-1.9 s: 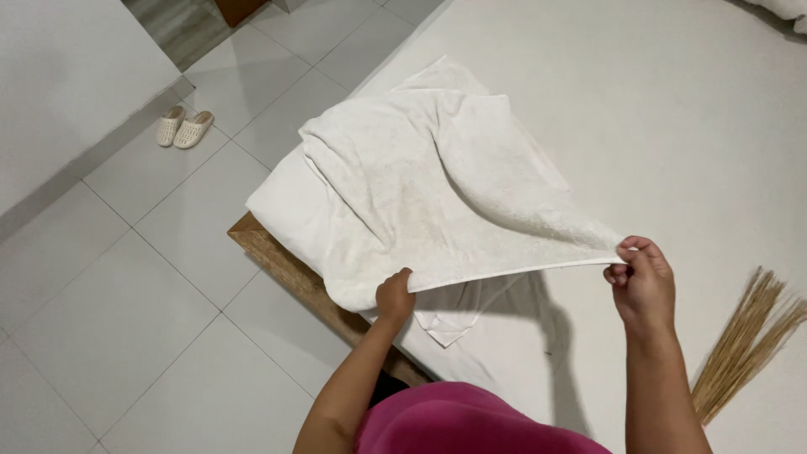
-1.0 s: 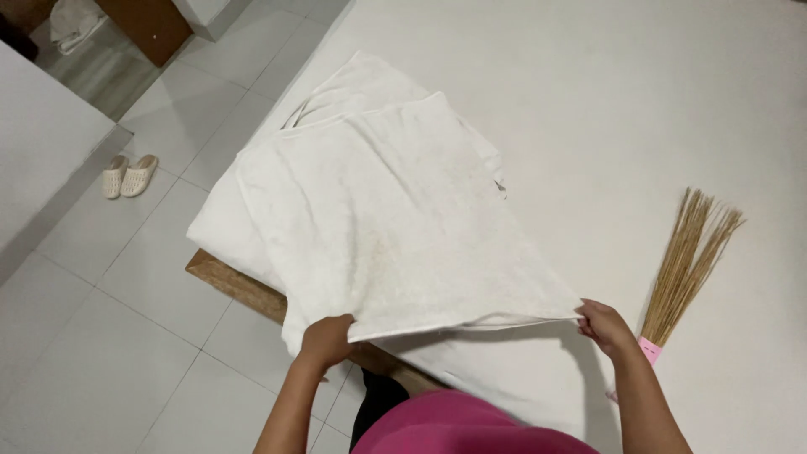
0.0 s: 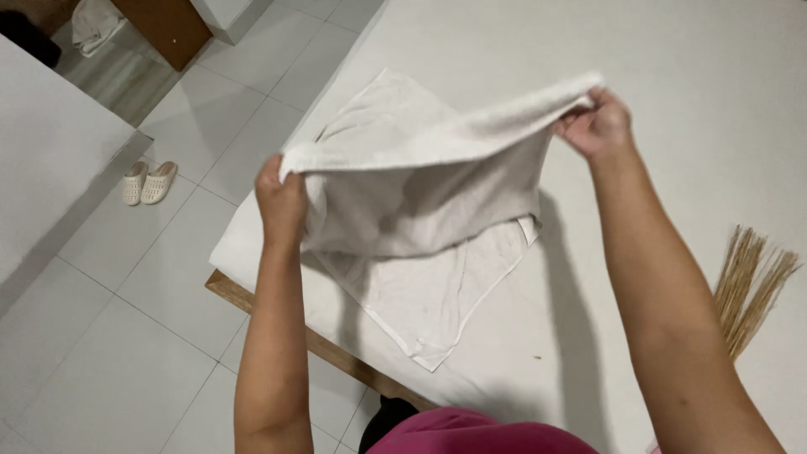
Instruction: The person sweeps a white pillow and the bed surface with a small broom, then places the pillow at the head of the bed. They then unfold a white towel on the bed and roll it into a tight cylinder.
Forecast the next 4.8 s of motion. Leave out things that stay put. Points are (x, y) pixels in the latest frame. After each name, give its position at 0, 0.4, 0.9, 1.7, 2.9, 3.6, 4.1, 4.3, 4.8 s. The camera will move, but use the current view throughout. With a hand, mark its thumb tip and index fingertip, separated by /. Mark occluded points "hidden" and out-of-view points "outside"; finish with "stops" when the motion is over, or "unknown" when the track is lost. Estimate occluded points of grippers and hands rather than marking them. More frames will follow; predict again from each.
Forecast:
white towel with a faint stain: (422, 177) (530, 184) (488, 251) (449, 216) (447, 223) (448, 222) (465, 213) (467, 215) (457, 202)
left hand: (296, 172)/(303, 157) (391, 321)/(401, 313) (461, 342)/(457, 331) (408, 327)/(388, 321) (435, 321)/(413, 325) (417, 353)/(402, 343) (429, 349)/(434, 343) (427, 349)/(433, 345) (425, 323)/(433, 325)
right hand: (596, 89)/(568, 85) outside/(794, 99) (624, 305)/(647, 298) (479, 350)/(482, 356) (478, 308)/(479, 315) (462, 301)/(466, 309) (439, 363)/(440, 356) (441, 349)/(445, 350) (465, 326)/(460, 331)

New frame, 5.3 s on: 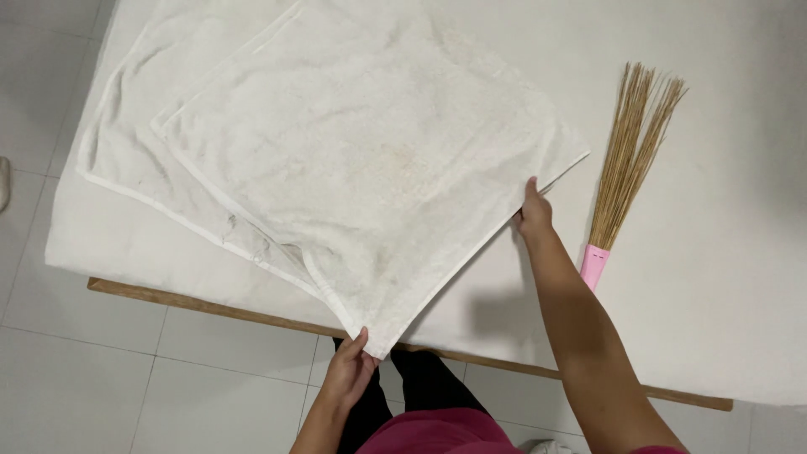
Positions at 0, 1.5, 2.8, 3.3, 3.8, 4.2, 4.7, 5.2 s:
white towel with a faint stain: (372, 151) (364, 151) (344, 135) (354, 119) (384, 123) (386, 98) (396, 87) (401, 77)
left hand: (362, 325)/(381, 324) (190, 185)/(186, 182) (141, 175)/(133, 177) (232, 203)/(212, 197) (324, 251)/(309, 245) (371, 256)/(377, 257) (375, 258)/(379, 257) (380, 264)/(374, 276)
right hand: (533, 179)/(519, 188) (294, 277)/(300, 266) (310, 253)/(320, 232) (428, 257)/(455, 245) (437, 278)/(435, 283) (420, 269)/(413, 268) (435, 265)/(429, 262) (439, 263)/(438, 264)

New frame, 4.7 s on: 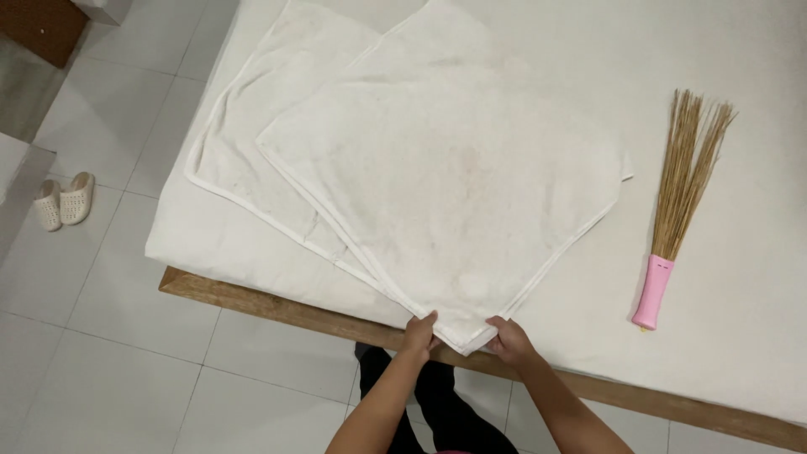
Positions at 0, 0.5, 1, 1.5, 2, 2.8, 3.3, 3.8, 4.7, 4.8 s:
white towel with a faint stain: (444, 164) (445, 156) (420, 160) (425, 139) (451, 153) (459, 163) (452, 160) (453, 164) (447, 181) (451, 193)
left hand: (436, 308)/(437, 308) (439, 314)/(434, 327) (458, 225)/(441, 205) (462, 226)/(445, 202) (411, 170)/(390, 156) (428, 209)/(404, 196) (429, 210)/(405, 198) (427, 204)/(403, 197) (412, 211)/(389, 196) (422, 238)/(400, 217)
right hand: (490, 313)/(483, 312) (492, 313)/(491, 315) (553, 170)/(544, 181) (605, 106)/(624, 98) (440, 212)/(439, 186) (399, 68)/(393, 60) (379, 61)/(380, 37) (403, 83)/(408, 62) (485, 241)/(483, 215) (521, 246)/(530, 220)

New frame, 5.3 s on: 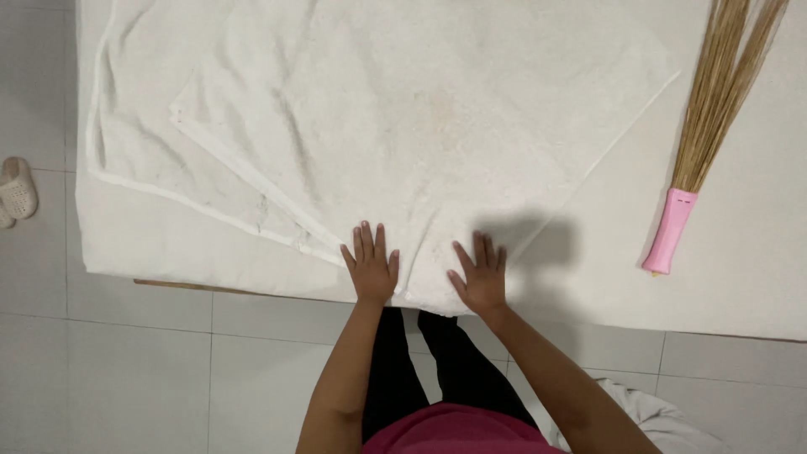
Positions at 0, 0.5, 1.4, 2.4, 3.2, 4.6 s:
white towel with a faint stain: (422, 107) (396, 118) (379, 113) (396, 116) (402, 115) (402, 120)
left hand: (396, 251)/(378, 225) (365, 281)/(360, 276) (401, 303)/(402, 307) (402, 296)/(408, 280) (400, 276)/(403, 278) (415, 283)/(408, 269)
right hand: (451, 269)/(458, 239) (454, 281)/(467, 277) (441, 312)/(449, 298) (416, 298)/(418, 280) (422, 300)/(415, 283) (422, 280)/(429, 268)

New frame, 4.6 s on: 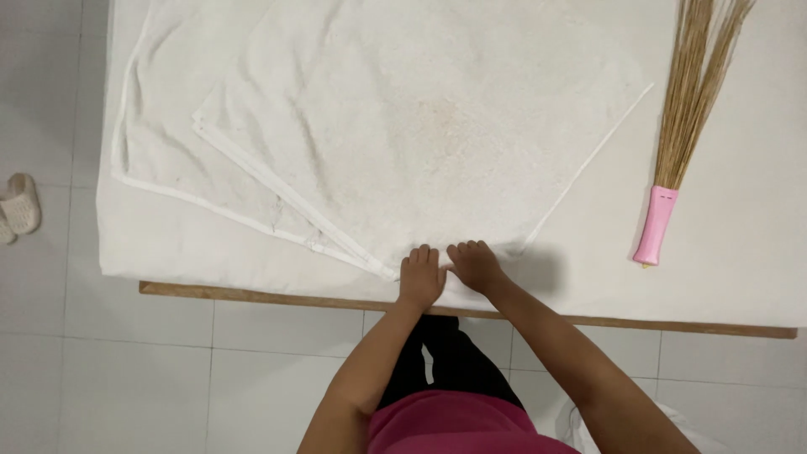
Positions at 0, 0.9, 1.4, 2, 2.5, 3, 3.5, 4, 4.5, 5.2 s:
white towel with a faint stain: (422, 113) (395, 109) (395, 120) (397, 124) (387, 131) (384, 133) (378, 117) (374, 122) (379, 132) (385, 133)
left hand: (444, 268)/(435, 256) (437, 260)/(435, 238) (432, 249)/(427, 248) (429, 264)/(422, 239) (415, 255)/(408, 239) (408, 245)/(403, 230) (401, 244)/(397, 214) (404, 241)/(398, 209) (405, 242)/(404, 209) (341, 281)/(328, 257)
right hand: (449, 266)/(455, 255) (448, 260)/(450, 235) (460, 251)/(470, 229) (438, 246)/(441, 235) (436, 254)/(436, 229) (425, 247)/(427, 222) (420, 236)/(414, 208) (541, 196)/(552, 176) (489, 205)/(468, 174) (435, 238)/(428, 214)

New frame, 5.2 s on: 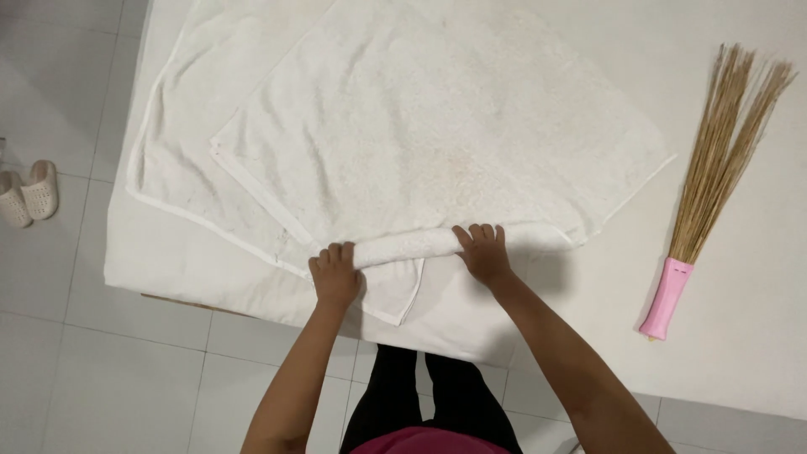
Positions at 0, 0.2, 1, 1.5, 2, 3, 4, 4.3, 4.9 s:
white towel with a faint stain: (435, 139) (440, 140) (447, 124) (433, 161) (435, 163) (448, 149) (458, 158) (441, 161) (460, 181)
left hand: (356, 272)/(349, 246) (407, 265)/(407, 231) (380, 257)/(377, 228) (365, 298)/(372, 274) (472, 295)/(472, 262) (485, 255)/(471, 247) (502, 258)/(487, 251) (478, 270)/(477, 256) (412, 292)/(413, 264)
right hand: (458, 252)/(457, 227) (460, 254)/(460, 227) (517, 250)/(508, 233) (501, 297)/(489, 280) (503, 293)/(496, 278) (658, 198)/(675, 203) (561, 257)/(576, 241) (484, 281)/(484, 256) (426, 291)/(418, 273)

